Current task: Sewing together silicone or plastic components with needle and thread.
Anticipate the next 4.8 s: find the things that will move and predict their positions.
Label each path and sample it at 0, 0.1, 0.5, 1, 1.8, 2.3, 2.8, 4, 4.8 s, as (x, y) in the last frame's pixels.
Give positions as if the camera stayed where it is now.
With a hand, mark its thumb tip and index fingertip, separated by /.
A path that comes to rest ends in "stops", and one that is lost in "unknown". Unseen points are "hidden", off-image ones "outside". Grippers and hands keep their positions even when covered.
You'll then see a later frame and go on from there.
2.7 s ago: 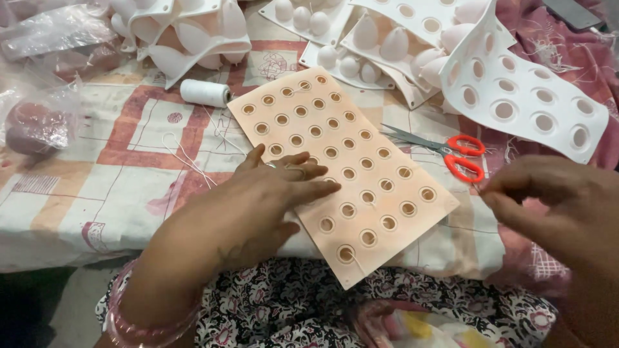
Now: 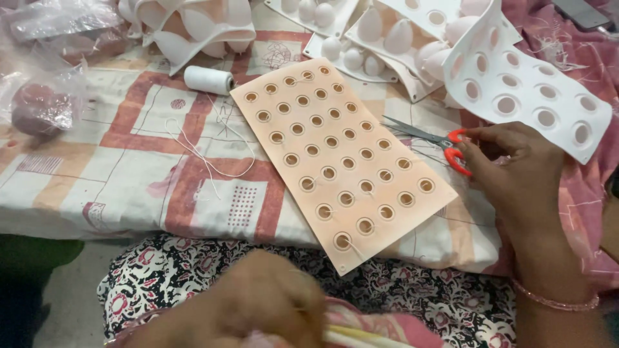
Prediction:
left hand: outside/(270, 334) outside (155, 305)/(174, 274) (65, 343)/(82, 314) (361, 161)/(368, 147) (389, 197)/(390, 185) (366, 186)/(367, 181) (384, 197)/(383, 191) (381, 204)/(379, 203)
right hand: (464, 144)/(466, 131) (465, 142)/(468, 130) (491, 171)/(501, 145) (469, 240)/(493, 204) (418, 193)/(405, 178) (401, 203)/(409, 183) (461, 166)/(461, 153) (380, 213)/(400, 192) (390, 207)/(399, 193)

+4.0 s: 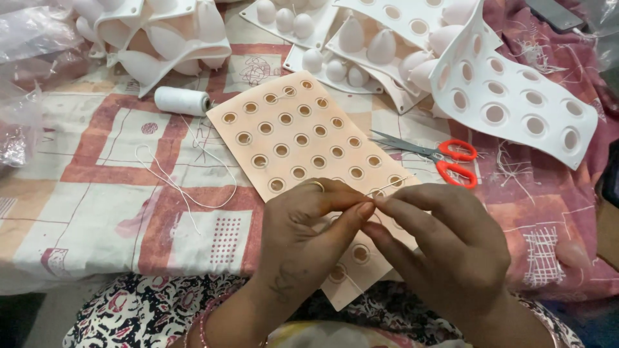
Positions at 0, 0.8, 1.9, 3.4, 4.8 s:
long metal needle: (387, 187) (389, 193) (388, 185) (373, 176) (397, 208)
left hand: (371, 210)/(369, 202) (368, 216)/(367, 215) (364, 215)/(356, 207) (355, 207)/(365, 199) (378, 240)/(377, 231)
right hand: (368, 227)/(388, 204) (378, 219)/(386, 205) (385, 221)/(388, 207) (540, 266)/(538, 255) (423, 200)/(418, 202)

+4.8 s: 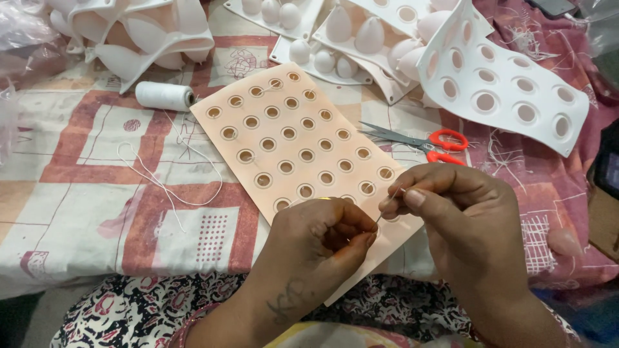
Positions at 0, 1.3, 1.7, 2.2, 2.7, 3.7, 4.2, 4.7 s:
long metal needle: (389, 205) (388, 220) (365, 253) (410, 252) (423, 202) (434, 190) (446, 222) (460, 246)
short white thread piece: (400, 190) hidden (370, 222) (362, 208) (371, 207) (375, 200) (374, 218) (378, 221)
left hand: (370, 237)/(370, 229) (378, 241)/(373, 217) (361, 229)/(361, 209) (349, 209)/(343, 202) (360, 219)/(354, 211) (362, 221)/(356, 212) (360, 219)/(358, 208) (367, 223)/(364, 212)
right hand: (415, 195)/(410, 197) (405, 207)/(398, 200) (385, 221)/(369, 222) (375, 229)/(363, 212) (385, 222)/(383, 205) (394, 212)/(386, 204) (386, 228)/(383, 214) (388, 227)/(386, 218)

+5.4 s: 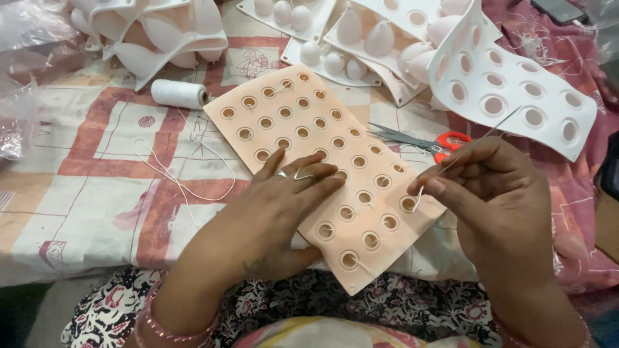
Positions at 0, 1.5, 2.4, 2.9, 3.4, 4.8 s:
peach silicone mold: (329, 172) (321, 117) (342, 172) (329, 191) (318, 181) (321, 185)
long metal needle: (479, 140) (354, 220) (339, 153) hidden hidden (354, 184)
short white thread piece: (418, 198) (359, 252) (341, 177) hidden hidden (364, 197)
left hand: (318, 255)/(338, 178) (313, 153)/(313, 141) (332, 209)/(344, 167) (328, 223)/(352, 187) (305, 265)/(346, 206) (341, 194)/(335, 194)
right hand: (434, 182)/(447, 161) (355, 236)/(350, 223) (359, 207)/(366, 179) (468, 142)/(472, 136) (357, 209)/(353, 199) (377, 199)/(376, 186)

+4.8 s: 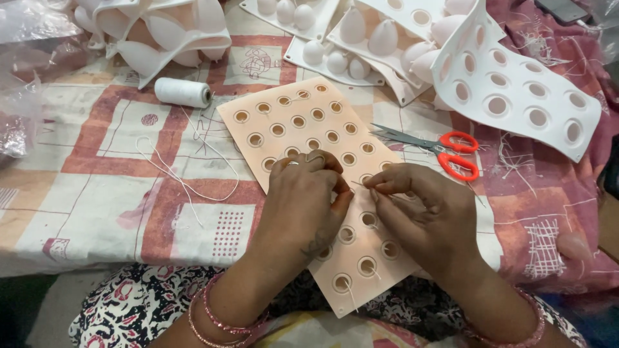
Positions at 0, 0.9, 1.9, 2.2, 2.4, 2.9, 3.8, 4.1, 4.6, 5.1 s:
red-handled scissors: (438, 147) (438, 147) (438, 144) (439, 167) (459, 143) (454, 137) stops
long metal needle: (360, 184) hidden (352, 175) (350, 174) (352, 177) (351, 145) (348, 164) (345, 157) (350, 165) (343, 164)
left hand: (347, 194)/(341, 193) (264, 140)/(249, 138) (321, 190)/(332, 176) (318, 187)/(328, 174) (321, 188)/(331, 177) (333, 196)/(342, 152) (363, 219)/(360, 210) (356, 215)/(353, 207) (360, 219)/(356, 213) (357, 218)/(354, 208)
right hand: (383, 198)/(383, 186) (402, 210)/(402, 169) (452, 176)/(461, 163) (474, 188)/(485, 184) (486, 168)/(497, 160) (404, 149)/(408, 140) (384, 208)/(376, 191) (370, 227)/(368, 205) (376, 222)/(375, 207) (379, 222)/(379, 209)

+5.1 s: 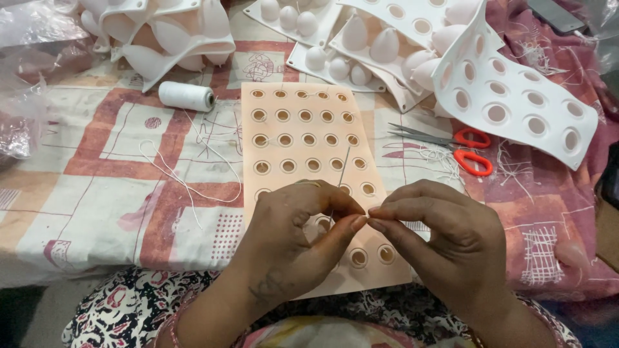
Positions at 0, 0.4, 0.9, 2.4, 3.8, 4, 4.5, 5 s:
long metal needle: (344, 167) (352, 163) (386, 214) (387, 220) (367, 234) (377, 213) (393, 224) (411, 237)
short white thread piece: (368, 217) (385, 208) (407, 197) (399, 204) (368, 215) (366, 211) (368, 219) (373, 232)
left hand: (357, 222)/(354, 212) (338, 209)/(355, 197) (374, 242)/(385, 218) (378, 250)/(390, 221) (365, 226)/(365, 202) (356, 223)/(351, 209) (351, 213)/(352, 192) (357, 222)/(357, 211)
right hand: (379, 226)/(380, 212) (389, 218)/(387, 209) (419, 203)/(413, 199) (412, 208)/(406, 209) (382, 213)/(367, 208) (373, 219)/(366, 207) (380, 216)/(381, 212) (377, 227)/(382, 216)

